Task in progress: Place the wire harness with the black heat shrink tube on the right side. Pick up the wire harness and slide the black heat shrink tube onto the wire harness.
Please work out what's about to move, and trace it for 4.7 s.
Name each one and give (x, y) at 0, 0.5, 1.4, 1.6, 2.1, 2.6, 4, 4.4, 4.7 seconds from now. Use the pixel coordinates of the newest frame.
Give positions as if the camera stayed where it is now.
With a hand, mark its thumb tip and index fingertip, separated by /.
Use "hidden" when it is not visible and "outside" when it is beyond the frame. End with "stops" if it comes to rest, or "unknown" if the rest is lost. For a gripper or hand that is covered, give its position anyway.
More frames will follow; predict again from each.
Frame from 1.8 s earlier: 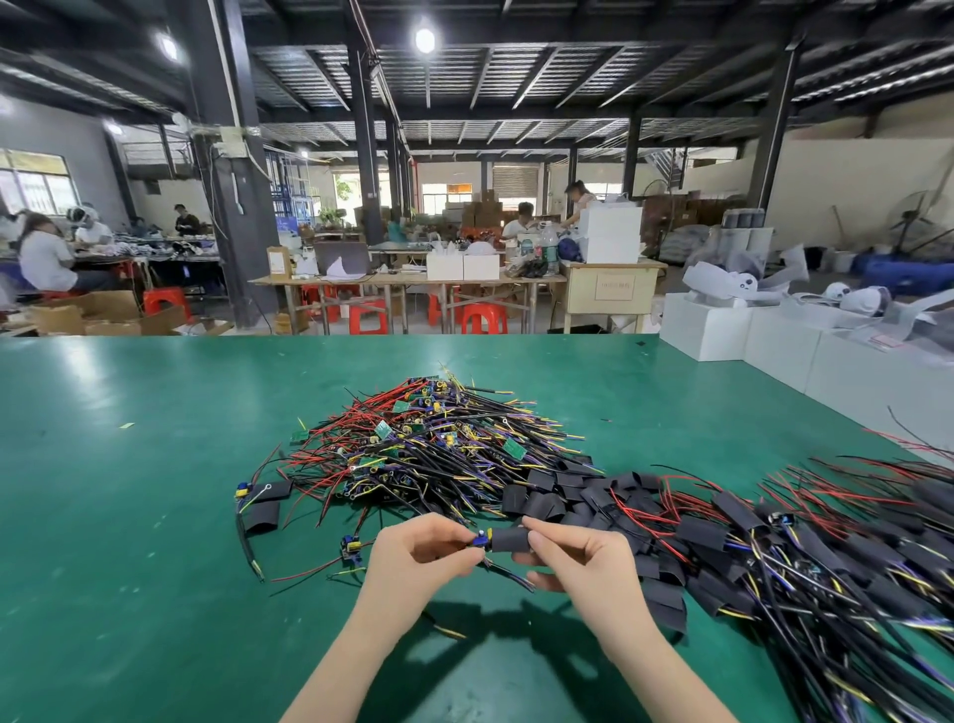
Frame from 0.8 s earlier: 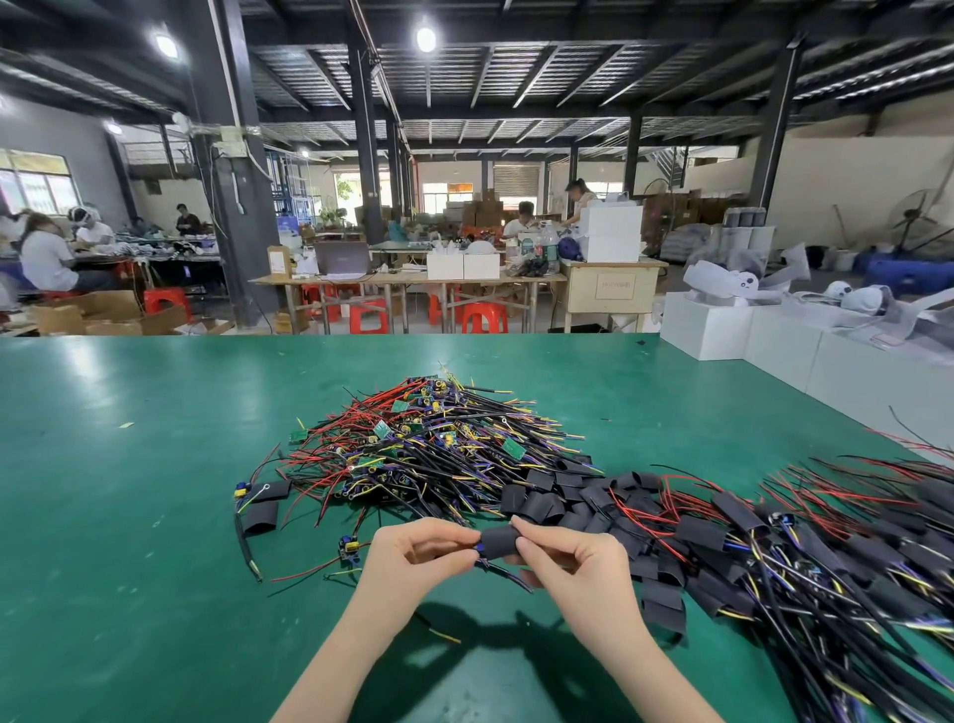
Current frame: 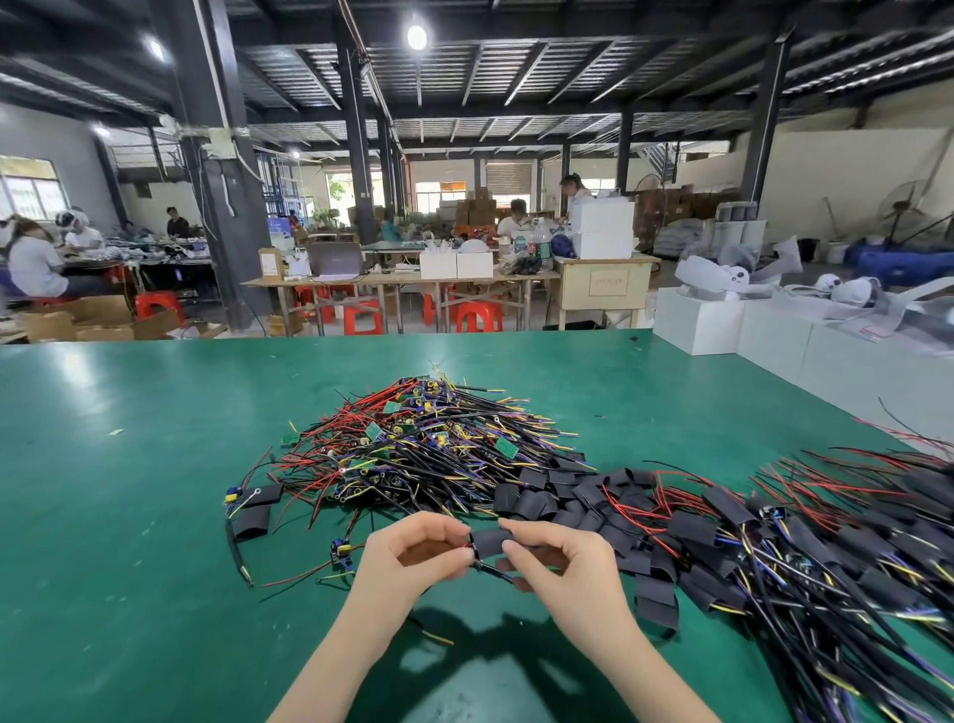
black heat shrink tube: (490, 541) (486, 536) (476, 541) (468, 544) (714, 458) (709, 484) stops
wire harness with small circuit board: (483, 544) (482, 539) (473, 543) (471, 545) (723, 470) (724, 493) stops
wire harness with small circuit board: hidden hidden hidden hidden (403, 546) (385, 544) (381, 547) (379, 491) (384, 507)
flattened black heat shrink tube: hidden hidden hidden hidden (558, 547) (558, 547) (550, 576) (577, 544) (580, 558)
left hand: (471, 560)/(467, 540) (465, 544)/(479, 514) (454, 546)/(468, 530) (454, 544)/(463, 532) (420, 519)/(425, 502) (383, 547)/(375, 522) (395, 540)/(393, 534) (382, 502)/(387, 491) (400, 507)/(406, 505)
right hand: (507, 549)/(498, 529) (510, 541)/(496, 519) (500, 542)/(490, 514) (491, 546)/(485, 514) (726, 481)/(743, 470) (559, 551)/(571, 519) (535, 592)/(537, 556) (571, 546)/(557, 520) (547, 545)/(553, 545)

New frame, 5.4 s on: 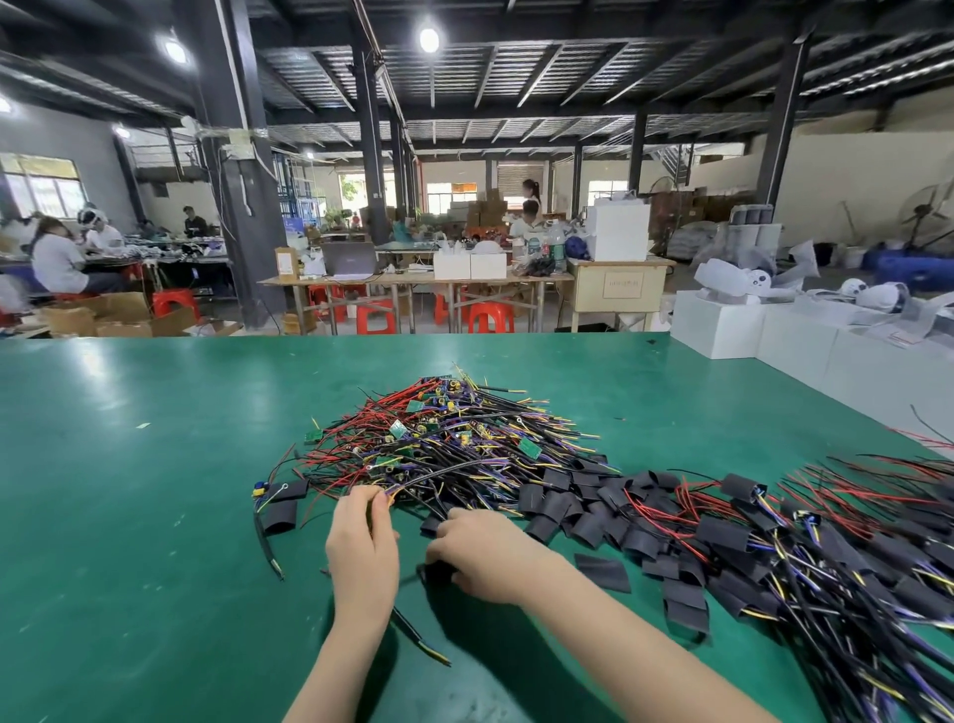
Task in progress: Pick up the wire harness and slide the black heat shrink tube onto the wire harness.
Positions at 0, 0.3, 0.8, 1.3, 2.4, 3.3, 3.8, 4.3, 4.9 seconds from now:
black heat shrink tube: (438, 571) (478, 575) (515, 571) (527, 571) (562, 531) (538, 533) (539, 532) (529, 546) (529, 553)
wire harness with small circuit board: (377, 499) (385, 500) (390, 505) (389, 503) (416, 516) (481, 544) (485, 543) (492, 541) (493, 550)
left hand: (376, 496)/(388, 503) (384, 495)/(398, 501) (391, 499)/(405, 505) (393, 498)/(405, 505) (431, 506)/(446, 510) (500, 566)/(487, 525) (496, 555)/(489, 527) (490, 556)/(502, 529) (493, 565)/(499, 531)
right hand: (454, 562)/(429, 546) (492, 581)/(500, 556) (527, 572)/(528, 565) (520, 575)/(521, 549) (556, 547)/(556, 521) (532, 548)/(527, 516) (532, 542)/(527, 510) (520, 556)/(514, 522) (516, 561)/(510, 531)

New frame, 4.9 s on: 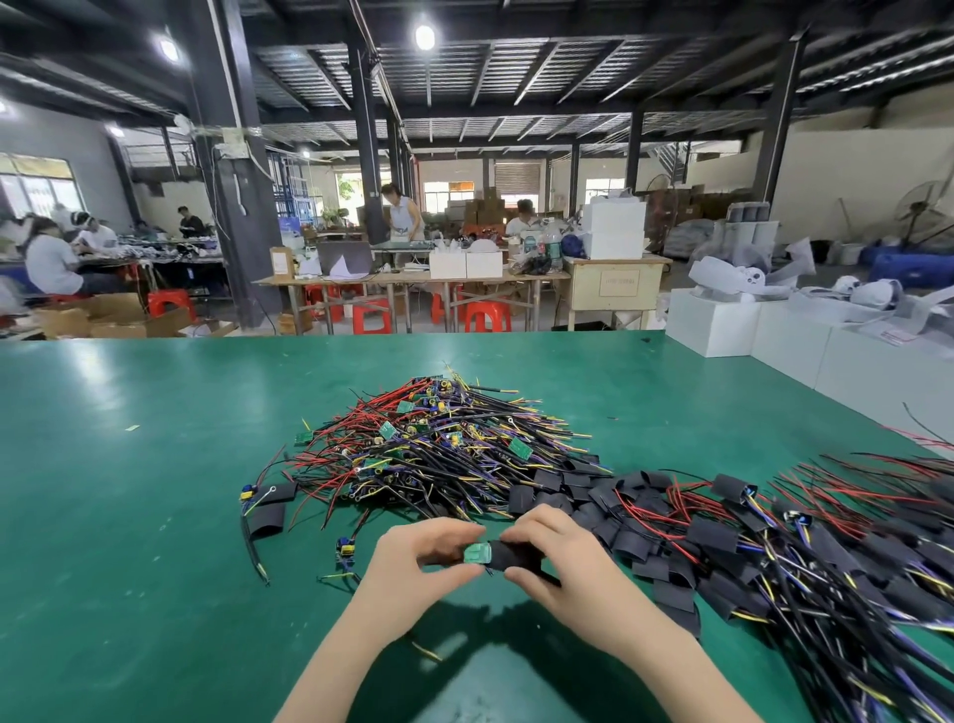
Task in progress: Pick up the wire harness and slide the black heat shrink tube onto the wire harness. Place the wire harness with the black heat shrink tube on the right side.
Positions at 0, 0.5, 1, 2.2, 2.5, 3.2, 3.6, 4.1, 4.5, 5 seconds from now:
black heat shrink tube: (514, 556) (514, 557) (514, 563) (516, 567) (526, 548) (690, 525) (780, 512) stops
wire harness with small circuit board: (479, 553) (485, 552) (491, 557) (505, 564) (522, 548) (698, 534) (796, 526) stops
wire harness with small circuit board: hidden hidden hidden hidden hidden hidden (404, 471) (395, 457) (431, 493) (449, 523)
left hand: (479, 568)/(485, 534) (472, 559)/(478, 538) (473, 555)/(483, 538) (484, 560)/(489, 555) (482, 544)/(495, 529) (394, 518)/(399, 485) (404, 489)/(416, 456) (392, 474)/(399, 443) (435, 491)/(452, 457) (468, 542)/(486, 523)
right hand: (502, 565)/(497, 534) (504, 585)/(497, 533) (505, 589)/(497, 550) (506, 594)/(500, 553) (517, 577)/(513, 535) (713, 492)/(735, 466) (562, 548)/(566, 508) (567, 543)/(570, 518) (539, 551)/(529, 515) (556, 545)/(528, 505)

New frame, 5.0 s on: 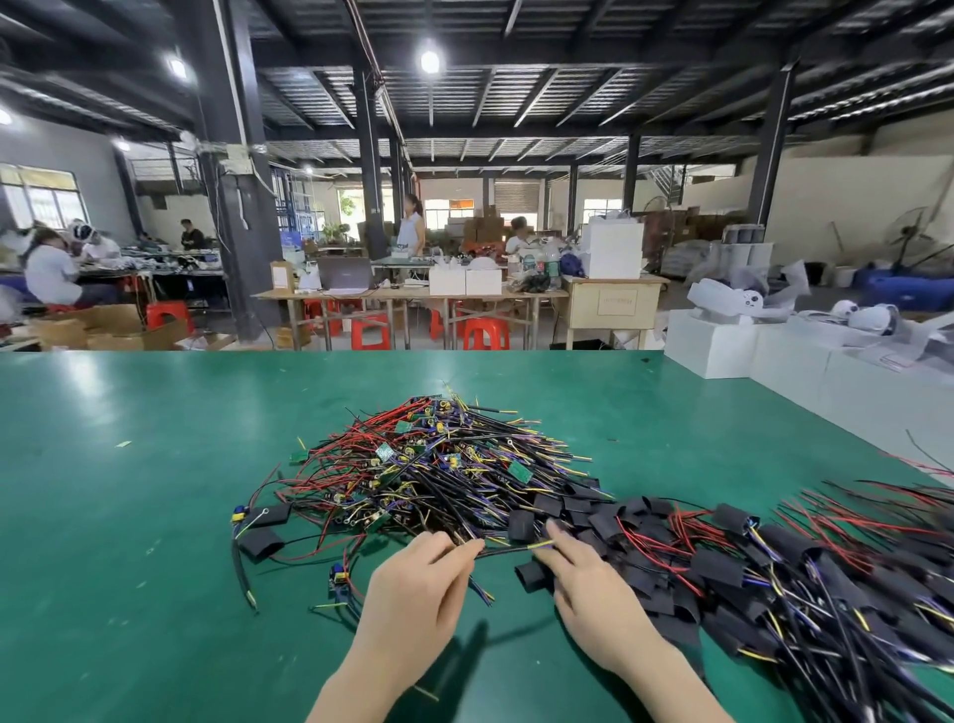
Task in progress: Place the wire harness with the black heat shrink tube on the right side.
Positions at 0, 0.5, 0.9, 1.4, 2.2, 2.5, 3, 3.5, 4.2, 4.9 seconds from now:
wire harness with small circuit board: (447, 552) (444, 559) (440, 557) (439, 557) (443, 558) (443, 559) (444, 559) (453, 560) (450, 560) (459, 573)
black heat shrink tube: hidden (567, 573) (565, 573) (553, 533) (546, 569) (553, 568) (554, 539) (559, 532) (555, 538) (547, 552)
left hand: (466, 573)/(485, 553) (451, 563)/(465, 551) (441, 564)/(457, 547) (438, 567)/(456, 552) (443, 568)/(460, 553) (444, 567)/(459, 553) (445, 566)/(460, 552) (454, 569)/(476, 555) (449, 567)/(468, 552) (464, 577)/(480, 566)
right hand: (557, 575)/(528, 532) (547, 580)/(556, 568) (557, 586)/(555, 557) (556, 565)/(549, 522) (530, 575)/(526, 547) (536, 575)/(540, 558) (544, 556)/(547, 523) (545, 553)/(557, 524) (545, 558)/(554, 529) (535, 566)/(543, 534)

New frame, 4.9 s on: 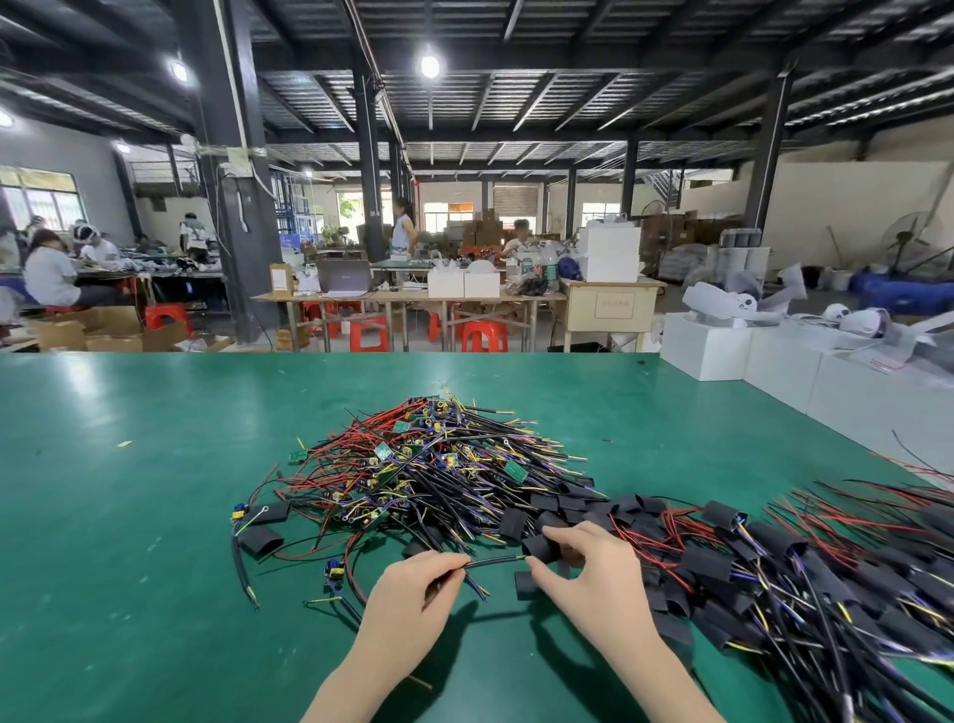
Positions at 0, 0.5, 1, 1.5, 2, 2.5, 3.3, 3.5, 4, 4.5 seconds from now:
wire harness with small circuit board: (455, 568) (462, 573) (464, 573) (467, 585) (463, 589) (470, 596) (483, 587) stops
black heat shrink tube: (541, 547) (536, 578) (530, 575) (505, 582) (543, 564) (519, 602) (520, 587) stops
left hand: (460, 571)/(476, 561) (467, 576)/(484, 567) (470, 573)/(487, 567) (490, 579)/(494, 593) (470, 602)/(471, 567) (475, 597)/(479, 578) (478, 597)/(493, 574) (478, 594)/(495, 575) (482, 585)/(494, 570) (486, 589)/(498, 579)
right hand: (529, 561)/(538, 530) (521, 605)/(515, 556) (526, 606)/(514, 572) (509, 654)/(498, 576) (534, 575)/(537, 534) (513, 610)/(507, 575) (516, 606)/(508, 577) (519, 609)/(508, 576) stops

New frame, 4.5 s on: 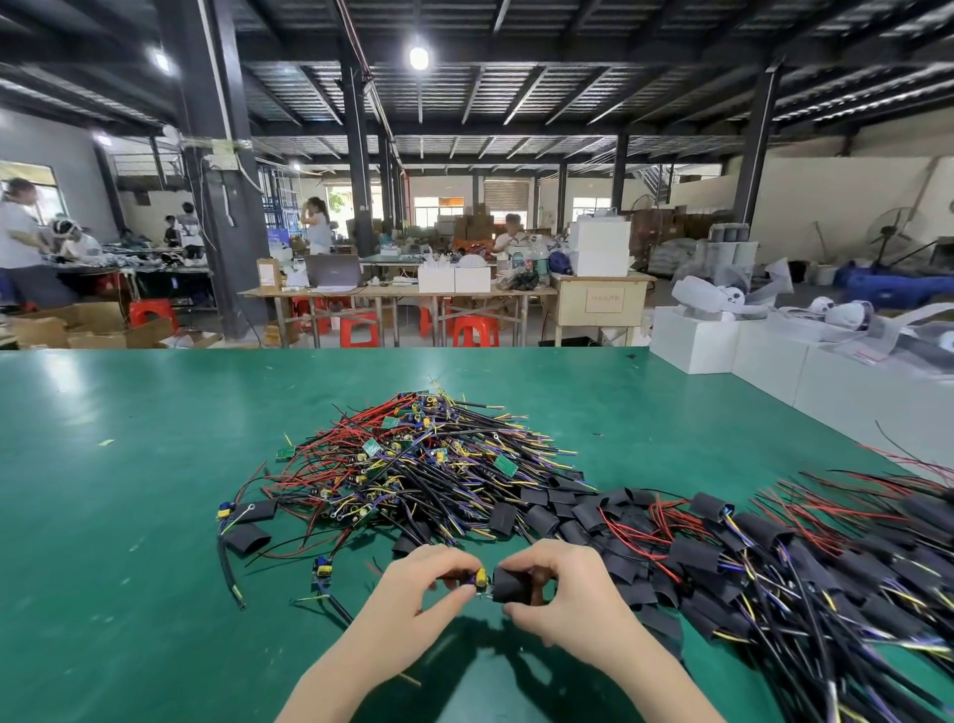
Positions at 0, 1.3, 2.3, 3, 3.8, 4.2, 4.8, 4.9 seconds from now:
wire harness with small circuit board: (475, 578) (472, 585) (465, 560) (469, 567) (470, 564) (467, 555) stops
black heat shrink tube: (511, 586) (505, 596) (495, 566) (497, 570) (493, 566) (487, 550) (489, 547) (490, 542)
left hand: (475, 584)/(488, 574) (472, 593)/(480, 583) (463, 572)/(472, 554) (463, 585)/(465, 561) (465, 575)/(467, 560) (460, 570)/(462, 553) stops
right hand: (511, 607)/(496, 574) (498, 610)/(486, 569) (481, 589)/(489, 559) (489, 588)/(488, 541) (490, 580)/(483, 532) (489, 577)/(500, 526) (507, 541)/(491, 518) (509, 541)/(494, 505)

